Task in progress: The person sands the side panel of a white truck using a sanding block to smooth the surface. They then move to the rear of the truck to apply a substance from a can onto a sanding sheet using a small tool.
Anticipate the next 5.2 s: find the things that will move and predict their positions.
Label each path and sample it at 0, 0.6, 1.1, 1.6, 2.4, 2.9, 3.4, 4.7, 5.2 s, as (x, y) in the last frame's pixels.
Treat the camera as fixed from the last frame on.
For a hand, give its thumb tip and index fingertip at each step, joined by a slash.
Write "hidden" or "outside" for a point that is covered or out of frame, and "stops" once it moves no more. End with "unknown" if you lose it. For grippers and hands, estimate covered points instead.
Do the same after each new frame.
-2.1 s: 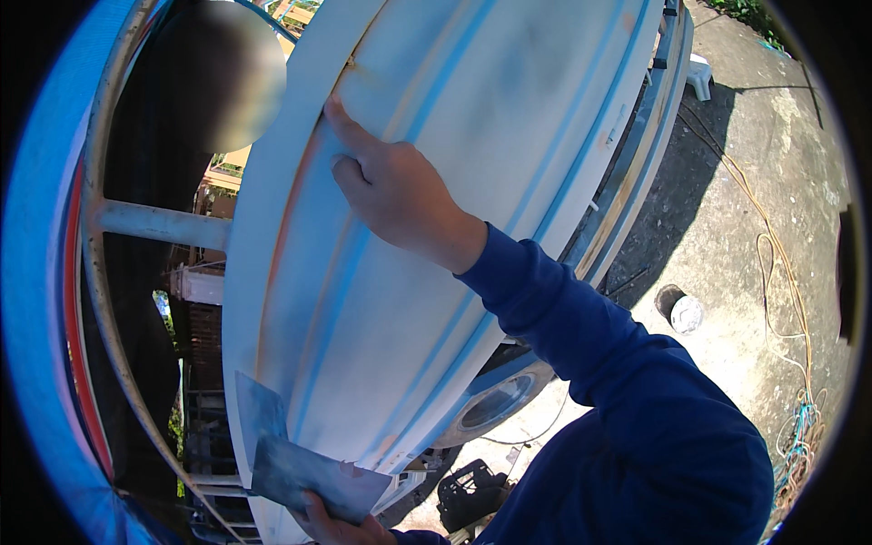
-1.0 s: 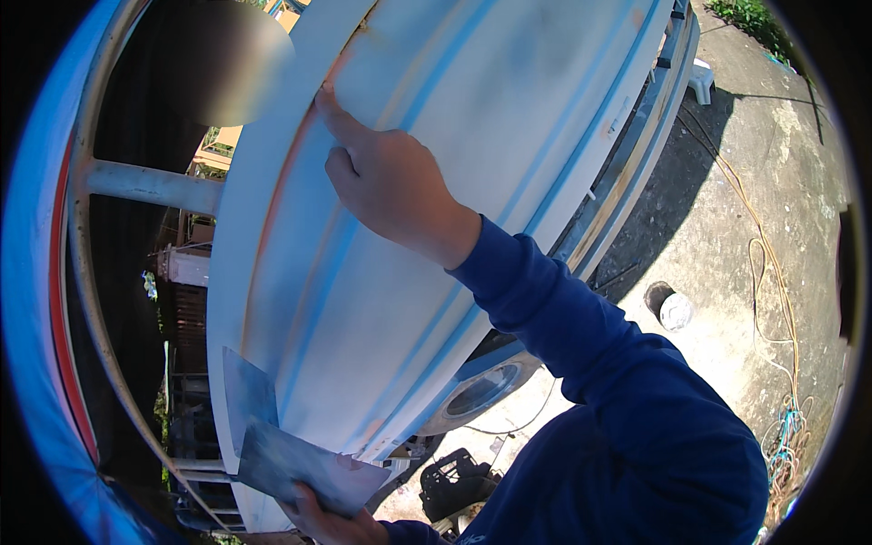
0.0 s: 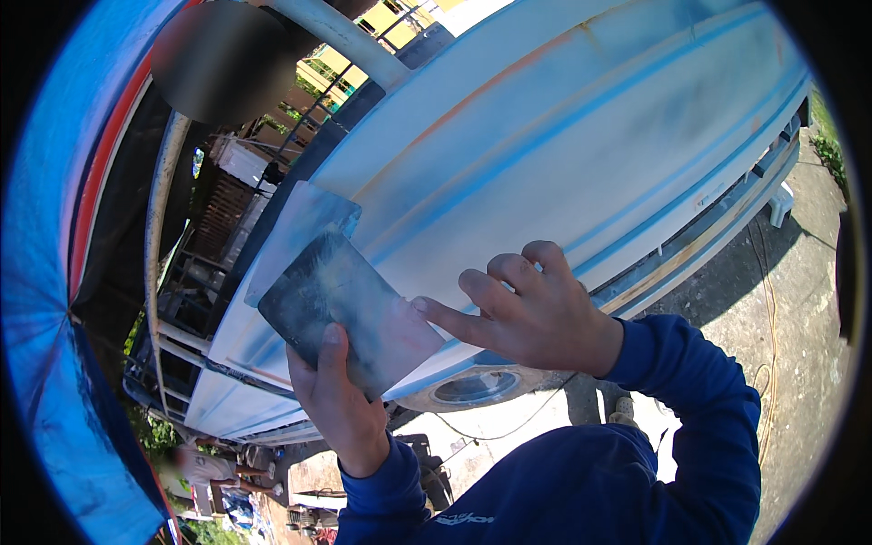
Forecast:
dark metal putty spreader: (347, 313) (331, 349) (344, 345) (340, 354) (323, 383) (321, 396) (321, 343) (651, 332) (647, 407)
blue-grey metal putty spreader: (302, 229) (301, 251) (321, 245) (315, 249) (296, 290) (297, 310) (282, 270) (684, 242) (699, 372)
left hand: (332, 328)/(314, 300) (315, 359)/(281, 341) (328, 354)/(291, 339) (319, 364)/(286, 345) (303, 391)/(276, 373) (313, 407)/(279, 388) (303, 361)/(299, 327) (636, 324)/(643, 298) (643, 403)/(657, 395)
right hand: (483, 303)/(428, 298) (584, 86)/(580, 44) (562, 100)/(556, 52) (570, 99)/(565, 52) (479, 159)/(480, 102) (396, 250)/(384, 198) (452, 375)/(390, 380) (674, 358)/(677, 328) (664, 446)/(667, 413)

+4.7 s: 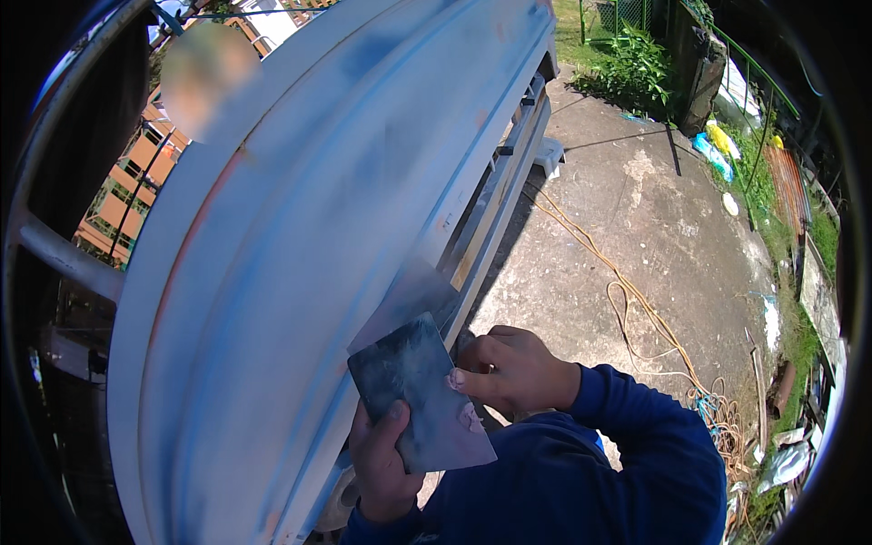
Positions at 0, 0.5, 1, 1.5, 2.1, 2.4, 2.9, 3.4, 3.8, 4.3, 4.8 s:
dark metal putty spreader: (420, 395) (486, 433) (501, 439) (641, 266) (694, 189) (652, 121) (646, 73) (628, 61) (634, 73) (633, 77) (635, 85)
blue-grey metal putty spreader: (407, 300) (515, 374) (521, 390) (641, 222) (688, 155) (701, 129) (662, 80) (686, 112) (640, 68) (630, 67) (657, 69)
left hand: (394, 402)/(397, 368) (477, 434)/(489, 417) (489, 431)/(504, 424) (634, 255)/(634, 255) (687, 180)/(684, 182) (646, 114)/(647, 118) (643, 66)/(643, 71) (626, 57)/(619, 61) (641, 73)/(631, 75) (639, 79)/(628, 76) (652, 88)/(638, 86)
right hand: (469, 390)/(439, 380) (537, 441)/(508, 425) (551, 458)/(526, 436) (660, 305)/(659, 247) (713, 158)/(696, 154) (706, 116)/(705, 112) (660, 83)/(661, 66) (689, 110)/(689, 107) (648, 66)/(643, 67) (639, 65)/(632, 71) (663, 75)/(654, 64)

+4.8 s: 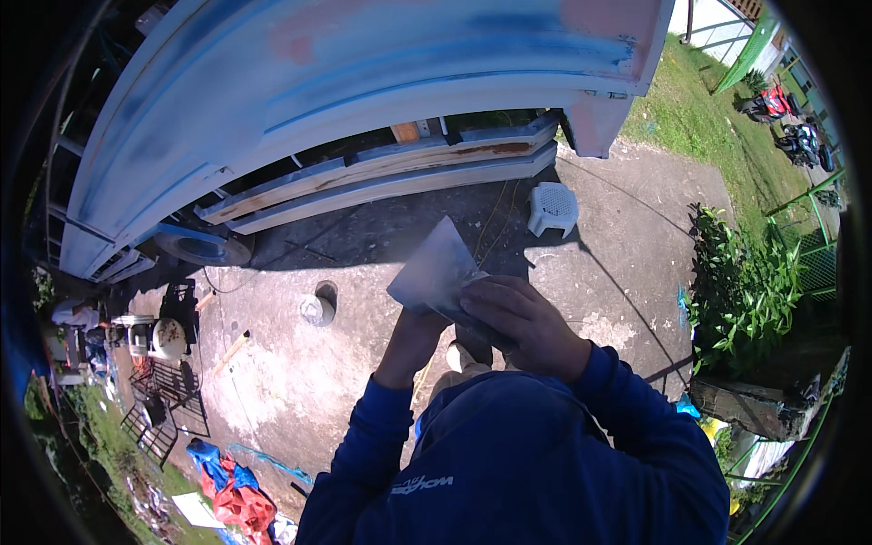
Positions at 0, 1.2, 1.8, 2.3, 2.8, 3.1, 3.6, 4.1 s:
dark metal putty spreader: (435, 270) (437, 299) (422, 282) (429, 279) (463, 304) (441, 295) (440, 295) (415, 288)
blue-grey metal putty spreader: (480, 316) (461, 314) (449, 331) (457, 306) (465, 234) (466, 269) (456, 291) (445, 315)
left hand: (458, 311)/(456, 279) (478, 328)/(442, 280) (469, 317)/(439, 270) (484, 312)/(434, 266) (455, 313)/(442, 289) (442, 303)/(422, 278) (469, 312)/(455, 275) (458, 310)/(429, 272)
right hand: (490, 335)/(467, 304) (468, 347)/(437, 314) (455, 331)/(438, 304) (461, 317)/(442, 297) (480, 247)/(472, 243) (480, 281)/(468, 263) (463, 328)/(444, 311) (446, 320)/(432, 296)

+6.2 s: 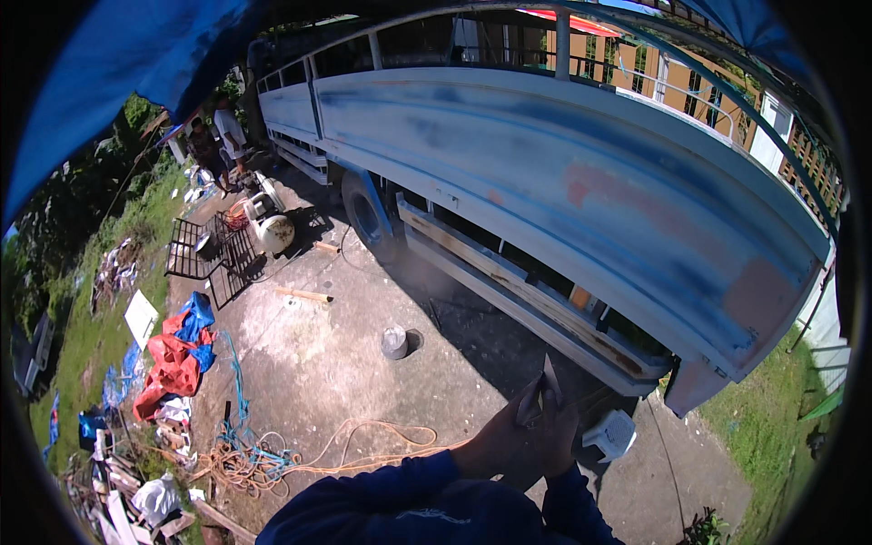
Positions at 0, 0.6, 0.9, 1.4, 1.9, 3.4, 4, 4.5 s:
dark metal putty spreader: (529, 402) (495, 401) (510, 398) (508, 388) (476, 427) (496, 359) (483, 339) (478, 348)
blue-grey metal putty spreader: (552, 383) (557, 367) (535, 394) (564, 403) (557, 393) (552, 326) (492, 364) (480, 369)
left hand: (543, 426)/(544, 382) (488, 411)/(488, 407) (510, 402)/(506, 392) (491, 396)/(510, 385) (464, 432)/(449, 396) (493, 381)/(499, 370) (496, 367)/(499, 344) (491, 386)/(493, 358)
right hand: (539, 401)/(544, 383) (574, 347)/(579, 339) (542, 379)/(553, 365) (576, 416)/(577, 398) (583, 385)/(579, 381) (574, 331)/(559, 317) (489, 396)/(487, 359) (483, 407)/(476, 365)

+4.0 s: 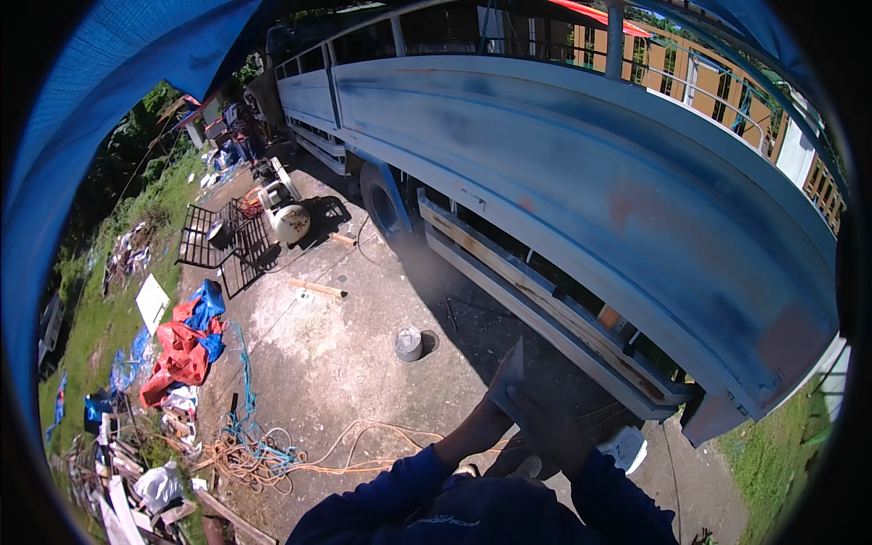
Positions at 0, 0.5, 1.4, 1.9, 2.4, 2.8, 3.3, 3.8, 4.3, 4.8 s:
dark metal putty spreader: (508, 375) (502, 384) (503, 390) (508, 386) (519, 425) (530, 424) (513, 434) (512, 439) (520, 400) (531, 390)
blue-grey metal putty spreader: (518, 409) (504, 410) (491, 442) (503, 426) (565, 380) (551, 406) (551, 411) (581, 407) (539, 431) (563, 418)
left hand: (520, 406)/(525, 380) (513, 427)/(517, 395) (514, 435)/(512, 385) (522, 432)/(509, 382) (512, 432)/(512, 409) (532, 427)/(539, 405) (521, 453)/(530, 433) (494, 430)/(501, 427) (511, 412)/(509, 395) (518, 432)/(525, 434)
right hand: (512, 446)/(512, 401) (503, 451)/(500, 408) (493, 462)/(491, 426) (497, 445)/(506, 415) (568, 395)/(560, 386) (547, 423)/(545, 401) (542, 416)/(551, 389) (586, 420)/(596, 401) (543, 414)/(554, 388) (582, 394)/(571, 392)

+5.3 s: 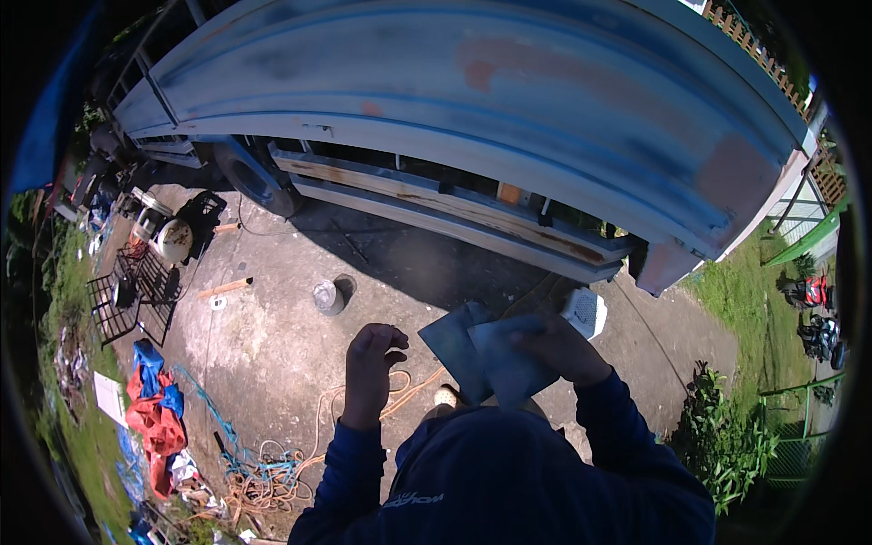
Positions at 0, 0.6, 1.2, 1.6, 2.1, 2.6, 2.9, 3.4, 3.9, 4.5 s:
dark metal putty spreader: (458, 350) (496, 338) (525, 337) (563, 376) (690, 394) (727, 335) (742, 286) (760, 255) (728, 207) (701, 201)
blue-grey metal putty spreader: (514, 358) (540, 355) (558, 363) (598, 393) (688, 421) (727, 357) (744, 305) (756, 268) (737, 206) (704, 179)
left hand: (384, 326)/(396, 339) (387, 372)/(384, 375) (470, 375)/(467, 347) (544, 393)/(544, 390) (653, 368)/(656, 370) (715, 317)/(717, 333) (760, 270)/(756, 276) (686, 305)/(671, 307) (735, 228)/(729, 227) (701, 202)/(695, 199)
right hand: (513, 335)/(511, 328) (544, 334)/(539, 328) (571, 341)/(564, 339) (606, 381)/(595, 375) (700, 407)/(692, 405) (734, 346)/(724, 344) (749, 295)/(739, 287) (768, 265)/(762, 260) (739, 210)/(734, 206) (710, 179)/(704, 172)

